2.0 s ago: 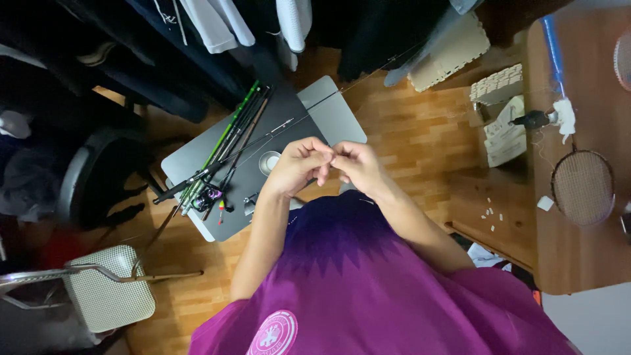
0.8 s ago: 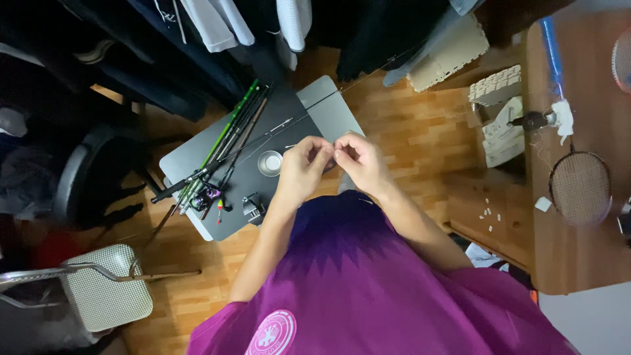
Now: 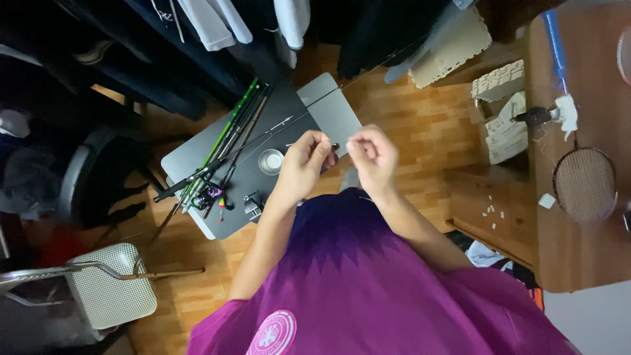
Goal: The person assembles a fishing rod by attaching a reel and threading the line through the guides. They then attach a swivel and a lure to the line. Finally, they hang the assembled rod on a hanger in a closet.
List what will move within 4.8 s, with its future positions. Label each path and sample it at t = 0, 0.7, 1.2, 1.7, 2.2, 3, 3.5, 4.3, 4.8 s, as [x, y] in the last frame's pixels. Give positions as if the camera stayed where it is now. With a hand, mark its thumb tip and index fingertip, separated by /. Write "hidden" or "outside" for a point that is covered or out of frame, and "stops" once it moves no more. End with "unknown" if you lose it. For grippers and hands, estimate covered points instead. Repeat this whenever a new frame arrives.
left hand: [328, 143]/[331, 148] [327, 142]/[331, 147] [325, 138]/[329, 143] [325, 143]/[328, 146] [328, 145]/[330, 148] [326, 158]/[323, 151] [323, 154]/[321, 152] [328, 161]/[323, 155] [317, 159]/[314, 155]
right hand: [346, 146]/[349, 141] [336, 148]/[337, 144] [333, 145]/[329, 146] [335, 149]/[331, 153] [337, 152]/[334, 155] [332, 151]/[329, 153] [329, 152]/[326, 152] [338, 143]/[335, 151] [350, 135]/[347, 142]

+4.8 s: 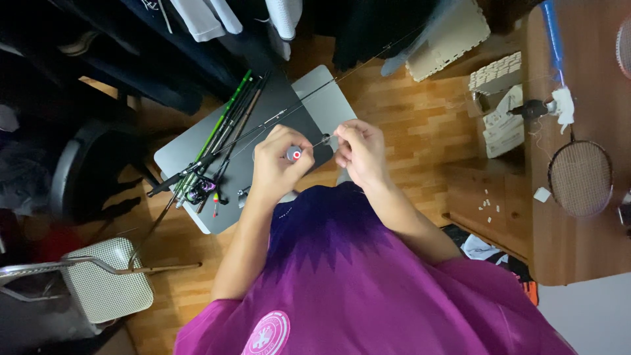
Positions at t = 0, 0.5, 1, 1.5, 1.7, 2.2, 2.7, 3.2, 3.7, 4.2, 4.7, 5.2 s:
black fishing rod with purple reel: [242, 137] [242, 137] [242, 137] [242, 137] [242, 137] [242, 137] [242, 137] [242, 137] [243, 140] [251, 145] [247, 140] [255, 144]
small dark fishing lure with swivel: [325, 139] [327, 137] [330, 128] [345, 119] [352, 111] [381, 93] hidden hidden hidden hidden hidden hidden
left hand: [309, 152]/[306, 148] [308, 155]/[306, 151] [300, 161]/[298, 162] [262, 194]/[264, 197] [266, 202]/[267, 204] [292, 207]/[290, 212] [238, 194]/[238, 195] [192, 197]/[180, 187] [183, 184]/[178, 174] [190, 185]/[182, 175] [188, 181]/[182, 176] [180, 186]/[176, 188]
right hand: [342, 128]/[339, 135] [349, 124]/[347, 130] [339, 125]/[339, 129] [356, 115]/[358, 122] [359, 108]/[361, 114] [405, 97]/[405, 102] [400, 128]/[401, 135] [393, 169]/[395, 176] [410, 200]/[411, 209] [398, 204]/[401, 207] [388, 199]/[393, 204] [388, 194]/[388, 198]

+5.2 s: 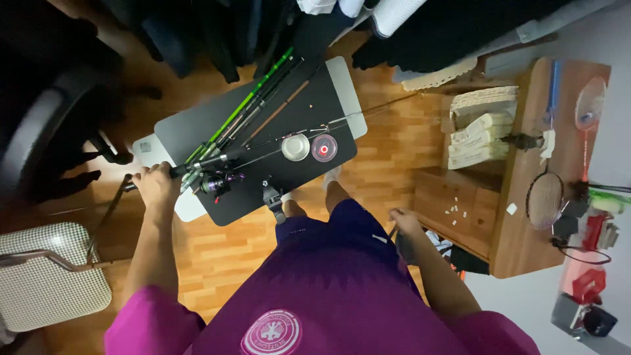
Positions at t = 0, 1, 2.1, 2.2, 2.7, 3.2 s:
black fishing rod with purple reel: [276, 140] [315, 154] [382, 125] [397, 122] [466, 164] [410, 153]
left hand: [175, 173]/[169, 174] [144, 201]/[137, 209] [297, 212]/[288, 194] [308, 209]/[306, 192] [378, 221]/[363, 226] [352, 237]/[350, 233]
right hand: [391, 211]/[389, 214] [346, 179]/[343, 181] [364, 180]/[349, 188] [375, 183]/[357, 189] [428, 223]/[410, 224] [388, 208]/[379, 212]

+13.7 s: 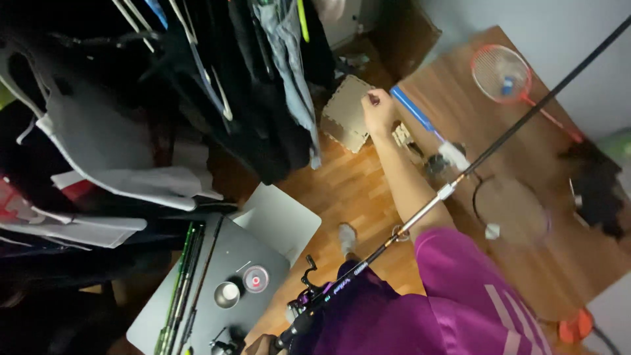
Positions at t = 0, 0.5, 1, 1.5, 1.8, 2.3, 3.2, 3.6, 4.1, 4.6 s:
black fishing rod with purple reel: [370, 260] [343, 284] [343, 268] [364, 274] [354, 264] [328, 265] [339, 257] [339, 234] [380, 252] [363, 255]
small dark fishing lure with swivel: [374, 99] [347, 172] [465, 212] hidden hidden hidden hidden hidden hidden hidden
left hand: [280, 350]/[274, 349] outside outside outside outside outside outside/[304, 352] [337, 340]/[332, 331] outside/[355, 344] outside/[340, 348]
right hand: [365, 94]/[368, 94] [342, 205]/[342, 204] [335, 315]/[339, 312] [366, 284]/[352, 280] [371, 294]/[347, 289] [363, 276]/[351, 270] [355, 289]/[355, 276] [350, 320]/[340, 326] [369, 347]/[353, 337] [399, 344]/[408, 307]

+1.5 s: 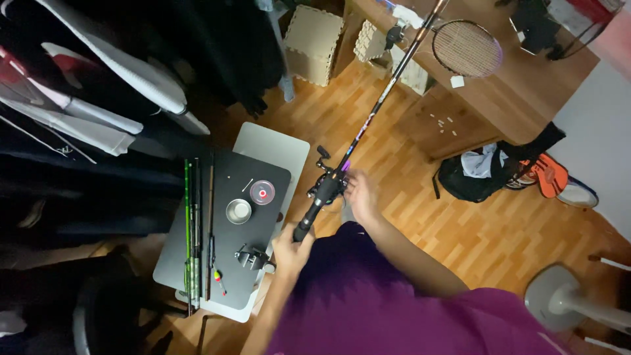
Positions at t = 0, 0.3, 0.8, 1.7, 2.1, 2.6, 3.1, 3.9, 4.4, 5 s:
black fishing rod with purple reel: [353, 146] [343, 139] [320, 154] [328, 135] [325, 113] [365, 116] [350, 125] [361, 126] [342, 130] [317, 82]
left hand: [311, 228]/[300, 234] [309, 228]/[301, 232] [292, 250]/[285, 254] [311, 230]/[305, 229] [335, 213]/[329, 208] [352, 220]/[350, 206] [345, 229]/[338, 217] [329, 236]/[323, 222] [317, 237]/[312, 227] [325, 69]/[326, 76]
right hand: [359, 173]/[346, 173] [363, 170]/[341, 172] [352, 146]/[341, 146] [345, 152]/[344, 143] [346, 203]/[338, 212] [365, 210]/[350, 208] [382, 142]/[388, 111] [357, 130]/[355, 107] [341, 142]/[339, 124] [318, 115]/[318, 113]

